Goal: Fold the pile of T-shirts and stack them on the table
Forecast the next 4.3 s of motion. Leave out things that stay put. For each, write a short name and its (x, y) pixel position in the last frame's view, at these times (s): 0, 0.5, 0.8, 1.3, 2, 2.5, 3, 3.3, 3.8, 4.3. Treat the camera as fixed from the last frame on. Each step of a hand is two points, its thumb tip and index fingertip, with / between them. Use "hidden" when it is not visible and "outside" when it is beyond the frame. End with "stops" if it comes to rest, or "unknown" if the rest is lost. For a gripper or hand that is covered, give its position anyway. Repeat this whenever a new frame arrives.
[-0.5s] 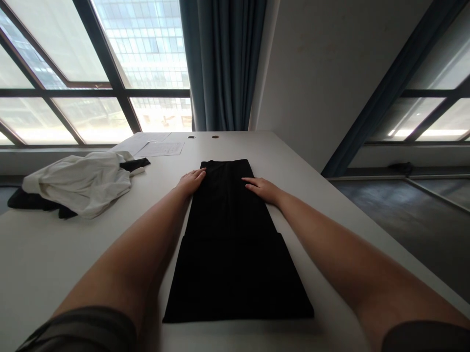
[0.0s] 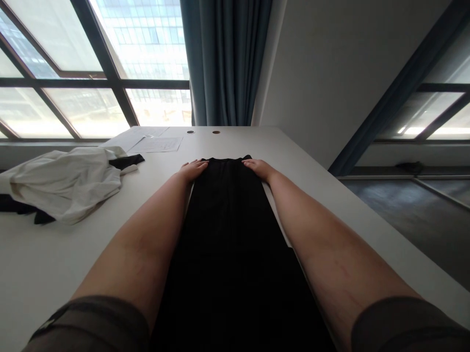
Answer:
plain black T-shirt: (235, 244) (234, 249) (232, 239) (233, 255) (234, 254) (232, 253) (233, 253) (235, 271) stops
left hand: (207, 163)/(208, 161) (205, 156)/(204, 150) (201, 162)/(199, 153) (187, 216)/(197, 210) (224, 198)/(224, 183) (218, 195)/(212, 181) (209, 203)/(208, 188) (194, 258)/(207, 240) outside/(213, 351) (144, 337)/(184, 329)
right hand: (244, 163)/(241, 162) (249, 160)/(245, 156) (255, 166)/(249, 161) (271, 211)/(259, 208) (233, 201)/(233, 183) (234, 199)/(239, 183) (247, 205)/(241, 188) (268, 265)/(250, 250) (309, 340)/(251, 326) outside/(277, 319)

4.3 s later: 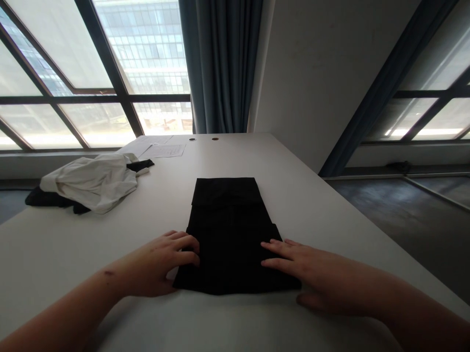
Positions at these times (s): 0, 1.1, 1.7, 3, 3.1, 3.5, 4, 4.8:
plain black T-shirt: (231, 235) (236, 262) (231, 233) (229, 234) (228, 235) (231, 234) (230, 236) (232, 232)
left hand: (171, 276)/(197, 270) (167, 254)/(174, 259) (198, 204)/(196, 205) (214, 220)/(210, 204) (212, 218)/(209, 204) (207, 209)/(207, 205) (201, 205)/(199, 212) (202, 206)/(203, 207)
right hand: (305, 286)/(261, 266) (319, 261)/(306, 264) (263, 202)/(260, 199) (236, 218)/(235, 201) (238, 216)/(236, 201) (254, 203)/(254, 204) (257, 203)/(254, 195) (261, 217)/(254, 212)

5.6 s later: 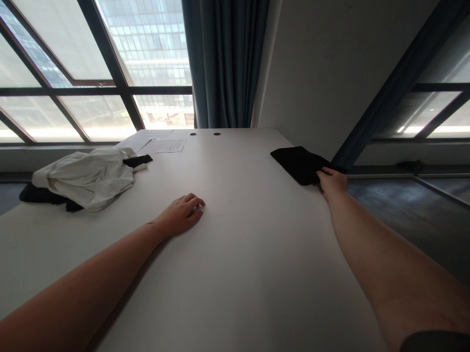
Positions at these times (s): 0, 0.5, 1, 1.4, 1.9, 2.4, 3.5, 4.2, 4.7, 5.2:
plain black T-shirt: (285, 172) (302, 165) (301, 163) (300, 164) (298, 162) (291, 152) stops
white T-shirt: (88, 178) (88, 178) (88, 178) (88, 178) (88, 178) (88, 178) (88, 178) (97, 174) (108, 177) (112, 177)
left hand: (200, 212)/(204, 208) (201, 212)/(204, 207) (201, 212)/(204, 207) (201, 212)/(204, 207) (201, 212)/(204, 207) (201, 211)/(204, 207) (158, 187)/(152, 175) (137, 174)/(136, 172) (112, 177)/(99, 168) (89, 186)/(73, 176)

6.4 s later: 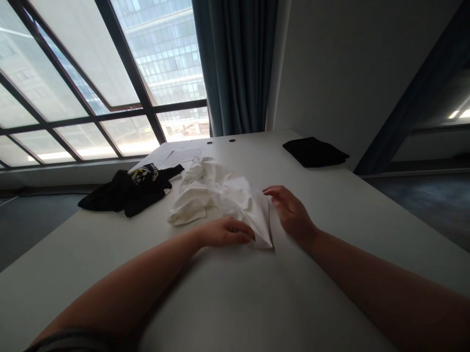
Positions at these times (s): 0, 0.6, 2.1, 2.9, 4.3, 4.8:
white T-shirt: (219, 198) (237, 207) (241, 205) (243, 202) (267, 210) (276, 217)
left hand: (249, 242)/(253, 243) (221, 206)/(223, 199) (208, 199)/(208, 191) (206, 194)/(208, 195) (217, 207)/(221, 208) (204, 201)/(212, 198)
right hand: (274, 198)/(263, 196) (267, 208)/(258, 201) (281, 200)/(274, 194) (251, 236)/(241, 211) (251, 246)/(247, 242) (278, 187)/(276, 187)

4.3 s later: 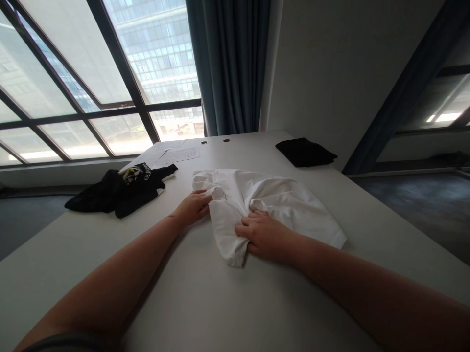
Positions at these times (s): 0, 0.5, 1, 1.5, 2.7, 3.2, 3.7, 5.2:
white T-shirt: (261, 208) (269, 214) (281, 202) (262, 206) (239, 246) (270, 221) (281, 211) (271, 208)
left hand: (212, 206)/(216, 207) (199, 199)/(207, 196) (196, 200)/(202, 196) (187, 181)/(190, 186) (202, 199)/(208, 199) (168, 193)/(168, 190) (159, 192)/(158, 189) (238, 222)/(243, 215)
right hand: (244, 244)/(241, 240) (271, 185)/(269, 185) (304, 179)/(312, 171) (280, 195)/(275, 188) (267, 202)/(271, 206) unknown

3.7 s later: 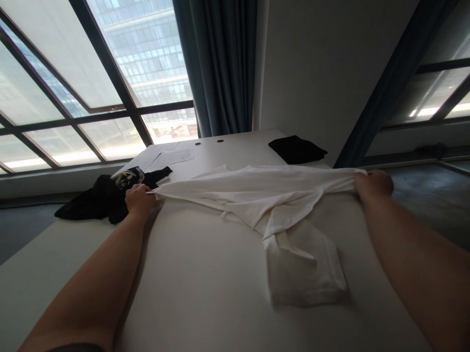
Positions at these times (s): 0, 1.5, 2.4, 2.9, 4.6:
white T-shirt: (275, 208) (265, 206) (255, 222) (251, 226) (248, 232)
left hand: (153, 196)/(152, 194) (233, 222)/(239, 214) (234, 329)/(231, 321) (213, 271)/(229, 256) (190, 215)/(194, 206)

